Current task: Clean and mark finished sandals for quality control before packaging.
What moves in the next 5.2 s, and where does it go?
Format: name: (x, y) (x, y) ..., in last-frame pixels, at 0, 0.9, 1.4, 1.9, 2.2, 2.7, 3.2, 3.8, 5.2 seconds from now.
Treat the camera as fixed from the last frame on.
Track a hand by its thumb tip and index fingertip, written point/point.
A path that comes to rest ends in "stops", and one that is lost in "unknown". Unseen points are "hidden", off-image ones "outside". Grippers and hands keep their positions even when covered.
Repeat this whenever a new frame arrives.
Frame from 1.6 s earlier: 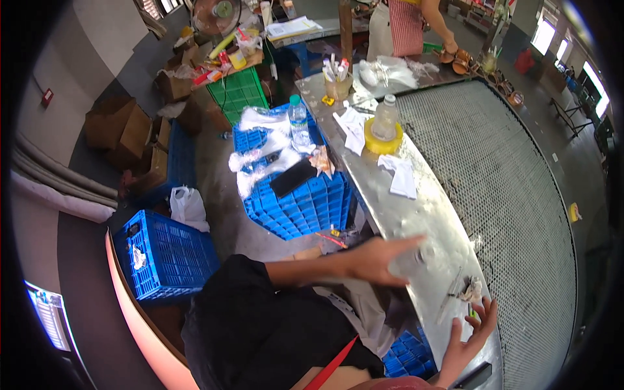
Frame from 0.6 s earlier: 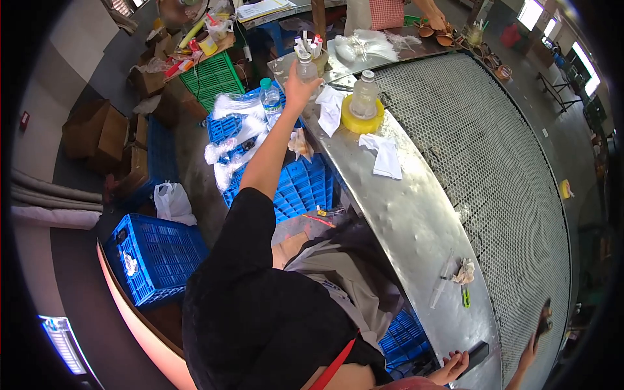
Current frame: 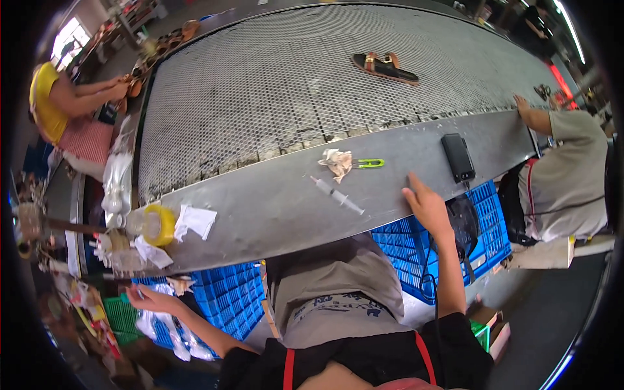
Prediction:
black sandal with striped strap: (385, 67) (360, 66) (379, 64) (382, 50) (334, 120) (297, 226) (296, 236) (308, 240) (299, 251)
left hand: (139, 283)/(129, 287) (260, 233)/(250, 220) (265, 229)/(256, 218) (271, 223)/(268, 212) (260, 188)/(282, 155) (239, 194)/(285, 162) (246, 198)/(288, 174) (260, 205)/(302, 181) (258, 215)/(289, 195)
right hand: (409, 191)/(415, 175) (385, 84)/(389, 71) (374, 85)/(387, 75) (384, 83)/(399, 71) (366, 174)/(381, 142) (365, 277)/(349, 228) (423, 235)/(419, 213) (468, 315)/(466, 313) (432, 230)/(420, 210)

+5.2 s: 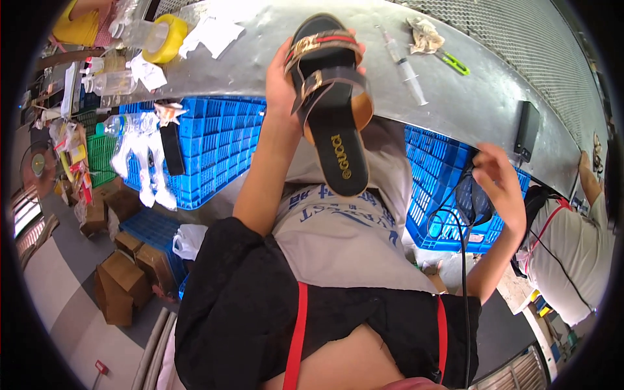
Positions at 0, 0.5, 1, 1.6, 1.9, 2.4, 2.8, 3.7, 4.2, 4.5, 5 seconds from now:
black sandal with striped strap: (330, 102) (313, 125) (313, 125) (306, 125) (305, 125) (302, 133) (301, 123) (294, 122) (292, 126) (305, 132) (297, 121)
crumpled stained rag: (424, 36) (424, 36) (424, 34) (379, 21) (376, 24) (417, 9) (386, 7) (456, 18) (490, 58) (487, 70) (487, 70)
clear plastic syringe: (404, 67) (404, 67) (404, 67) (404, 67) (404, 67) (404, 67) (404, 67) (404, 67) (404, 67) (391, 93) (495, 90)
left hand: (297, 39)/(349, 32) (271, 59)/(330, 47) (268, 59)/(326, 45) (257, 65)/(311, 45) (259, 64)/(311, 46) (254, 75)/(305, 55) (255, 66)/(303, 47) (248, 68)/(298, 53) (246, 72)/(292, 55) (263, 74)/(316, 66) (254, 70)/(305, 59)
right hand: (477, 178)/(480, 148) (449, 56)/(449, 47) (434, 43)/(439, 30) (390, 23)/(396, 21) (382, 29)/(392, 27) (414, 14)/(423, 13) (391, 14)/(393, 9) (464, 29)/(467, 25) (485, 62)/(492, 59) (375, 76)/(393, 65) (485, 93)/(495, 87)

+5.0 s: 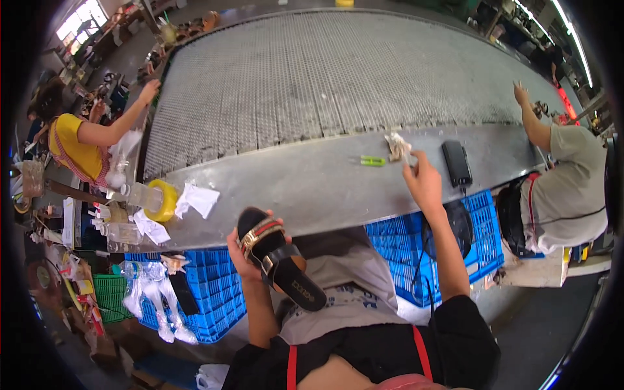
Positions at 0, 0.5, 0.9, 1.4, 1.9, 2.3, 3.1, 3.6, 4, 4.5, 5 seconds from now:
black sandal with striped strap: (278, 257) (285, 256) (289, 253) (290, 252) (300, 258) (289, 256) (294, 254) stops
clear plastic syringe: (409, 164) (407, 167) (407, 166) (412, 169) (416, 172) (414, 168) (409, 169) hidden hidden hidden (380, 187)
green thread snips: (370, 161) (370, 161) (370, 161) (370, 161) (370, 161) (370, 161) (370, 161) (370, 161) (362, 161) (361, 151) (326, 218)
left hand: (238, 228)/(269, 212) (245, 226)/(276, 212) (253, 221)/(286, 209) (253, 219)/(287, 207) (261, 219)/(291, 207) (251, 216)/(276, 198) (254, 211)/(283, 192) (251, 212)/(284, 191) (251, 215)/(283, 193) (249, 215)/(283, 191) (251, 213)/(287, 188)
right hand: (404, 170)/(411, 159) (408, 175)/(410, 165) (408, 180)/(412, 163) (412, 179)/(412, 161) (420, 178)/(421, 162) (416, 176)/(418, 161) (414, 176)/(415, 162) (386, 170)/(382, 156) (378, 164)/(379, 158) (375, 157)/(375, 160) (355, 221)/(341, 211)

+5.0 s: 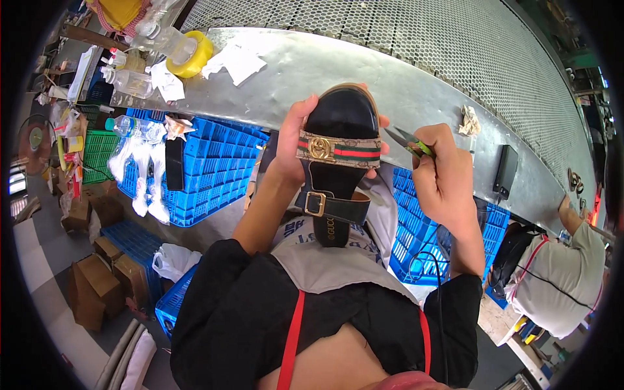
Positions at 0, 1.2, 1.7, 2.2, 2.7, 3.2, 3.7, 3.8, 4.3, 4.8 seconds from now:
black sandal with striped strap: (338, 164) (342, 174) (342, 177) (347, 183) (351, 187) (353, 186) (355, 185) (355, 185) (347, 182) (344, 188)
green thread snips: (413, 144) (389, 155) (400, 170) (400, 184) (403, 186) (409, 184) (414, 182) (420, 181) (399, 180) (387, 185)
left hand: (307, 92)/(363, 85) (320, 93)/(375, 102) (316, 103)/(376, 115) (323, 109)/(371, 122) (326, 113)/(374, 128) unknown
right hand: (424, 164)/(417, 145) (391, 152)/(395, 152) (391, 183)/(404, 168) (394, 195)/(410, 182) (396, 199)/(412, 188) (399, 195)/(413, 189) (407, 188)/(420, 184) (405, 186)/(418, 186) (383, 187)/(398, 164) (374, 194)/(376, 171)

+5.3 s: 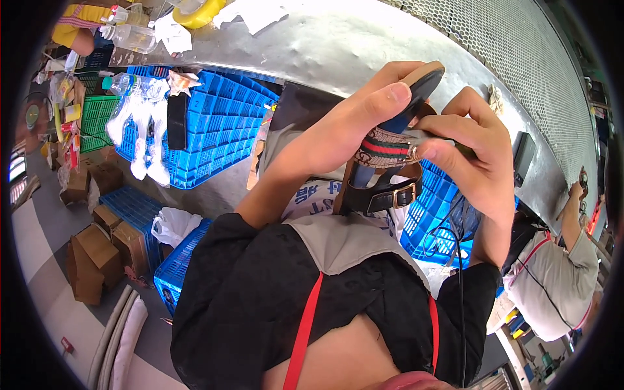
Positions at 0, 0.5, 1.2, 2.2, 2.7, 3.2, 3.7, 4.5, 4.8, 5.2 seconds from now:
black sandal with striped strap: (387, 144) (370, 127) (381, 134) (386, 140) (385, 143) (359, 136) (356, 119) (373, 86) (380, 99) (375, 88)
green thread snips: (437, 140) (430, 133) (402, 115) (395, 123) (465, 135) (503, 145) (525, 152) (512, 146) (508, 145) (504, 139)
left hand: (408, 80)/(433, 76) (358, 52)/(396, 74) (382, 53)/(413, 75) (398, 62)/(417, 90) (395, 67)/(414, 92) (376, 62)/(406, 91) (355, 68)/(393, 75) (376, 53)/(387, 57) (369, 52)/(394, 67) (358, 30)/(405, 44)
right hand: (424, 148)/(424, 128) (425, 137)/(431, 112) (397, 123)/(403, 92) (404, 131)/(406, 106) (405, 125)/(407, 112) (410, 131)/(425, 109) (505, 141)/(510, 137) (495, 144)/(496, 142) (502, 148)/(505, 147) (512, 185)/(512, 180)

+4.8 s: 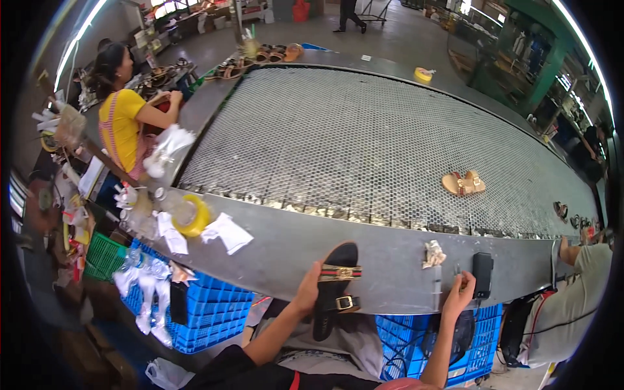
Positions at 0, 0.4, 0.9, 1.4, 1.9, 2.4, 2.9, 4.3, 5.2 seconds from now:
black sandal with striped strap: (335, 290) (317, 295) (323, 299) (337, 303) (335, 283) (353, 275) (362, 266) (351, 274) (351, 274)
left hand: (316, 260)/(341, 263) (300, 254)/(336, 254) (298, 248)/(349, 251) (309, 258)/(360, 267) (347, 237)/(355, 245) (367, 274)/(373, 257) (371, 287)/(384, 271) (284, 311)/(285, 310) (377, 345)/(389, 329)
right hand: (459, 278)/(463, 274) (474, 304)/(474, 299) outside outside (460, 376)/(453, 382) (466, 333)/(460, 336) (470, 299)/(468, 298) (481, 284)/(479, 283) (446, 325)/(447, 319)

